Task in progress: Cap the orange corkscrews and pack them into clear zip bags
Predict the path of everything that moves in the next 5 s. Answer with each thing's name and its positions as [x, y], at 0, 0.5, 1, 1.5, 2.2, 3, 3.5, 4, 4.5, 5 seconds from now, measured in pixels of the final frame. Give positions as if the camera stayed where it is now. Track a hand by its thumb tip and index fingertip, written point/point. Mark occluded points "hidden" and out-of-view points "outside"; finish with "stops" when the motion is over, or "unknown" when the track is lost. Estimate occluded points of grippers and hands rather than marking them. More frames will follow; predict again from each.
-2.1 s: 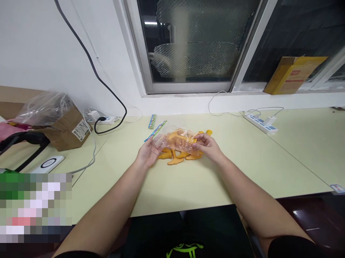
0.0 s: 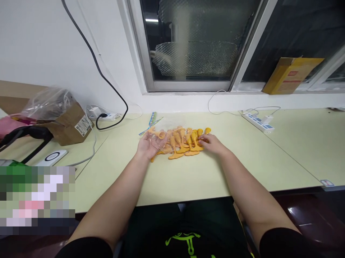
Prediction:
orange corkscrew: [157, 133] [156, 132] [153, 136] [153, 136] [154, 136] [155, 136] [158, 137] [154, 136] [157, 136] [168, 138]
orange corkscrew: [200, 135] [208, 137] [212, 130] [197, 140] [192, 138] [184, 139] [183, 140] [201, 144] [184, 141] [178, 134]
orange corkscrew: [207, 133] [215, 134] stops
left hand: [148, 131]/[157, 127] [150, 131]/[157, 126] [147, 130]/[153, 125] [148, 130]/[153, 126] [148, 131]/[153, 125] [151, 131]/[160, 126] [155, 132]/[166, 128] [148, 132]/[159, 126] [152, 132]/[163, 127] [164, 134]/[175, 131]
right hand: [200, 141]/[199, 141] [208, 142]/[212, 139] [212, 130]/[215, 126] [202, 136]/[206, 133] [194, 139]/[198, 138] [192, 142]/[187, 138] [189, 152]/[183, 139] [202, 134]/[193, 140] [190, 149]/[185, 140] [185, 142]/[185, 134]

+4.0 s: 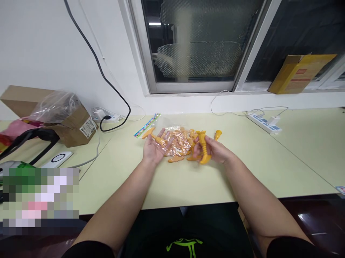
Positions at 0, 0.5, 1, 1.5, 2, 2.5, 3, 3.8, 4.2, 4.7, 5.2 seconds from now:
clear zip bag with colorful header: [168, 138] [169, 137] [175, 135] [177, 138] [180, 140] [175, 139] [178, 141] [171, 140] stops
orange corkscrew: [156, 138] [159, 138] [169, 140] [171, 140] [173, 142] [170, 142] [173, 143] [163, 141] [161, 140] stops
orange corkscrew: [204, 147] [186, 144] [180, 136] [181, 134] [180, 136] [177, 140] [178, 137] [169, 135] [169, 134] stops
orange corkscrew: [217, 137] [217, 137] [217, 137] [217, 137] [217, 137] [217, 137] [217, 137] [217, 138] [221, 125] [233, 131] [189, 153]
left hand: [150, 133]/[161, 127] [154, 133]/[165, 129] [166, 135]/[177, 132] [170, 138]/[182, 136] [174, 139]/[185, 138] [170, 137]/[179, 134] [177, 139]/[181, 138] [159, 135]/[166, 129] [157, 135]/[164, 129] [156, 135]/[163, 129] [155, 134]/[162, 127]
right hand: [204, 136]/[195, 143] [192, 152]/[187, 142] [187, 144]/[187, 135] [189, 141]/[193, 133] [188, 141]/[193, 137] [188, 143]/[190, 140] [187, 141]/[189, 138] [211, 146]/[213, 143] [222, 127]/[224, 125] [234, 122]/[229, 123] [197, 162]/[189, 157]

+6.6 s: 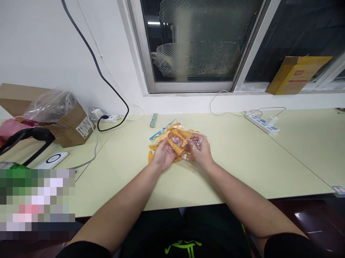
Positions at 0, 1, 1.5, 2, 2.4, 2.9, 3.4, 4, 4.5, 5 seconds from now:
clear zip bag with colorful header: [177, 141] [165, 138] [165, 137] [166, 138] [172, 140] [175, 141] [173, 141] [175, 141] [170, 138] [170, 139]
orange corkscrew: [172, 144] [162, 141] [162, 141] [161, 141] [167, 143] [170, 143] [168, 142] [169, 143] [162, 144] [162, 142]
orange corkscrew: [181, 133] [168, 132] [168, 131] [167, 131] hidden hidden hidden hidden hidden hidden
orange corkscrew: hidden [196, 140] [200, 139] [196, 145] [190, 151] [185, 146] [181, 143] [177, 139] [173, 139] [170, 140]
orange corkscrew: hidden hidden hidden [196, 136] [196, 136] [196, 136] [196, 136] [196, 136] [196, 136] [203, 140]
left hand: [167, 137]/[178, 135] [154, 136]/[162, 129] [155, 135]/[161, 128] [154, 135]/[161, 127] [160, 136]/[169, 131] [163, 137]/[174, 133] [161, 137]/[170, 131] [164, 137]/[176, 134] [159, 136]/[167, 132] [162, 137]/[170, 133]
right hand: [189, 141]/[191, 138] [198, 146]/[199, 143] [200, 143]/[202, 139] [197, 146]/[196, 142] [190, 150]/[185, 142] [187, 143]/[190, 142] [186, 149]/[186, 141] [181, 146]/[186, 151] [202, 139]/[203, 136] [199, 148]/[200, 143]

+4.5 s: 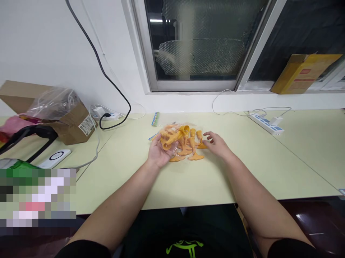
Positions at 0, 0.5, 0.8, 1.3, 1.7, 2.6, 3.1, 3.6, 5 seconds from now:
clear zip bag with colorful header: [172, 137] [172, 137] [170, 138] [165, 137] [167, 137] [174, 139] [175, 140] [178, 138] [260, 129]
orange corkscrew: [176, 138] [172, 139] [171, 139] [167, 137] [169, 138] hidden hidden hidden hidden
orange corkscrew: [201, 139] [207, 140] [208, 138] [216, 126] [194, 140] [185, 138] [182, 137] [182, 135] hidden
left hand: [161, 134]/[169, 130] [164, 136]/[172, 131] [162, 135]/[171, 130] [156, 134]/[164, 127] [157, 134]/[166, 127] [166, 136]/[175, 131] [178, 141]/[178, 135] [169, 137]/[177, 134] [175, 144]/[173, 147]
right hand: [205, 138]/[205, 136] [202, 147]/[202, 142] [204, 144]/[205, 143] [224, 131]/[224, 130] [200, 144]/[199, 140] [189, 142]/[189, 143] [187, 140]/[188, 151] [207, 138]/[206, 129] [274, 125]/[275, 124]

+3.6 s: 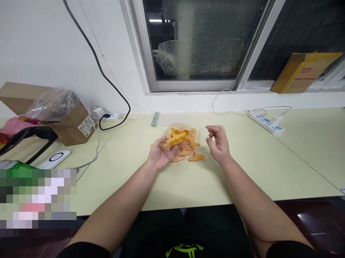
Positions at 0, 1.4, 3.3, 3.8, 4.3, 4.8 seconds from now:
clear zip bag with colorful header: [178, 138] [260, 129] [262, 147] stops
left hand: [168, 137]/[176, 134] [175, 145]/[172, 148] unknown
right hand: [207, 139]/[205, 129] [274, 125]/[276, 123] unknown

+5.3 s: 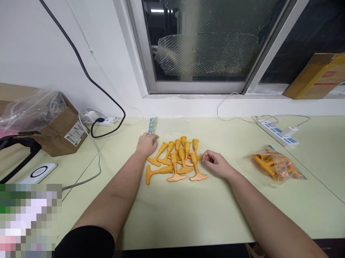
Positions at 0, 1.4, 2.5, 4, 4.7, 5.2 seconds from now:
clear zip bag with colorful header: [172, 127] [185, 146] [186, 151] [198, 159] [180, 152] [175, 155]
left hand: [156, 141]/[159, 138] [167, 156]/[168, 157] [165, 151]/[157, 145] [174, 161]/[175, 155] [154, 146]/[153, 137] [167, 152]/[169, 143]
right hand: [203, 162]/[205, 162] [204, 150]/[209, 148] [212, 157]/[201, 153] [202, 162]/[195, 139] [205, 153]/[197, 152] [197, 167]/[190, 168]

